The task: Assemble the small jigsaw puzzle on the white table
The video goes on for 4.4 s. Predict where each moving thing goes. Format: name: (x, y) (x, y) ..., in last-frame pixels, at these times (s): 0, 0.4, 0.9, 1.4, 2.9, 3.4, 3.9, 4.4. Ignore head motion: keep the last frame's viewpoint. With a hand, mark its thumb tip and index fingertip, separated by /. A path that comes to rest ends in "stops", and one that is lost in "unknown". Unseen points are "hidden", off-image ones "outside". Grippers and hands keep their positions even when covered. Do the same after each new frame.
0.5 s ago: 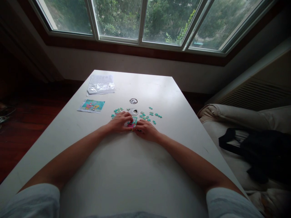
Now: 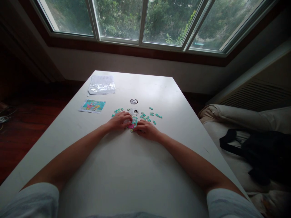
yellowish edge puzzle piece: hidden (124, 129) (125, 128) (125, 124) (123, 123) (123, 123) (124, 127) (129, 129)
left hand: (131, 124)/(132, 123) (118, 113)/(119, 113) (125, 129)/(122, 127) (124, 126)/(125, 126) (122, 126)/(123, 124) (122, 125)/(123, 124) (122, 128)/(122, 126) (127, 131)/(129, 129)

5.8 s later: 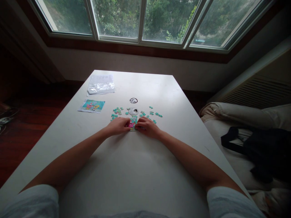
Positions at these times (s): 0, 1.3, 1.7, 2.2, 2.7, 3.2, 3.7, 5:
teal puzzle piece: hidden hidden hidden hidden hidden (117, 112) (117, 113) (123, 114)
left hand: (130, 128)/(127, 127) (119, 122)/(121, 122) (122, 123)/(123, 122) (123, 122)/(125, 122) (116, 111)/(117, 111) (116, 112)/(118, 112) (117, 113)/(118, 113) (123, 114)/(123, 113)

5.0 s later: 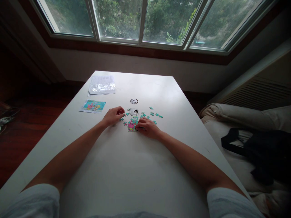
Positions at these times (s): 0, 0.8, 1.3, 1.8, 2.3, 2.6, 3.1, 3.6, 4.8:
teal puzzle piece: (124, 114) (129, 119) (130, 120) (130, 120) (131, 120) (131, 120) hidden hidden hidden
left hand: (124, 115)/(124, 113) (128, 119)/(129, 119) (128, 120)/(130, 121) (127, 120)/(130, 120) (125, 123)/(127, 123) (125, 124)/(127, 125) (125, 124)/(125, 124) (125, 123)/(126, 123) (127, 124)/(128, 123)

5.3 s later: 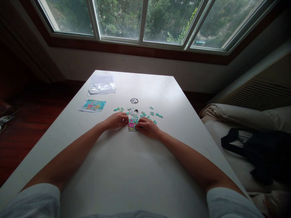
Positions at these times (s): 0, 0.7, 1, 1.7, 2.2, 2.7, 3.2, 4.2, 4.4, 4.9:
teal edge puzzle piece: hidden hidden hidden (146, 116) (146, 116) (147, 116) (141, 116) (136, 120) (132, 120) (127, 127)
left hand: (126, 123)/(127, 124) (127, 124)/(128, 125) (128, 124)/(129, 125) (128, 123)/(129, 125) (128, 123)/(129, 125) (128, 123)/(129, 124) (130, 120)/(131, 122) (136, 120)/(135, 122) (133, 121)/(132, 122) (128, 126)/(126, 128)
right hand: (137, 128)/(136, 129) (148, 115)/(146, 117) (148, 115)/(146, 112) (148, 116)/(146, 114) (147, 117)/(146, 115) (148, 118)/(147, 116) (143, 117)/(141, 116) (137, 122)/(139, 123) (138, 124)/(137, 124) (138, 127)/(136, 124)

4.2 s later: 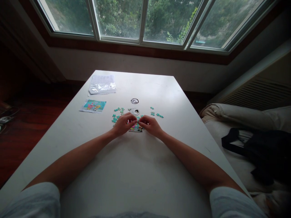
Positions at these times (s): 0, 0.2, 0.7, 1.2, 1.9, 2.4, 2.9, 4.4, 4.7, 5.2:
teal edge puzzle piece: (137, 121) (133, 121) (128, 128) (128, 129) (128, 129) (128, 131) (128, 131) (128, 131) (128, 131) hidden
teal puzzle piece: hidden hidden hidden hidden hidden hidden (120, 113) (121, 114) (127, 114) (130, 119)
left hand: (137, 121)/(136, 122) (134, 121)/(133, 123) (129, 127)/(127, 129) (127, 128)/(124, 129) (128, 128)/(124, 129) (121, 112)/(122, 112) (118, 112)/(121, 113) (120, 115)/(122, 114) (126, 115)/(126, 114) (131, 118)/(131, 119)
right hand: (138, 123)/(140, 124) (139, 125)/(138, 124) (139, 128)/(137, 125) (139, 128)/(137, 124) (139, 128)/(136, 124) (138, 128)/(136, 125) (139, 128)/(137, 125) (138, 128)/(136, 126) (137, 129)/(135, 127) (137, 130)/(134, 127)

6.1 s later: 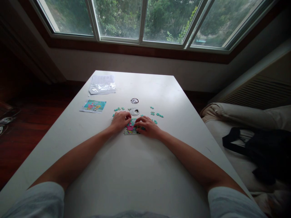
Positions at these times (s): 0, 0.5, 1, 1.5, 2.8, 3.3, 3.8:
bunch of loose teal puzzle pieces: (118, 110) (118, 110) (118, 110) (120, 110) (122, 112) (123, 112) (125, 111)
bunch of loose teal puzzle pieces: (155, 114) (155, 114) (155, 114) (151, 115) (145, 113) stops
left hand: (130, 119)/(131, 119) (131, 119)/(132, 119) (129, 117)/(131, 117) (124, 114)/(122, 107) (126, 108)/(129, 101) (123, 104)/(128, 99) (125, 107)/(130, 104)
right hand: (137, 130)/(134, 127) (137, 130)/(134, 127) (144, 118)/(142, 118) (143, 121)/(145, 110) (143, 115)/(141, 109) (148, 112)/(150, 106) (143, 111)/(141, 106)

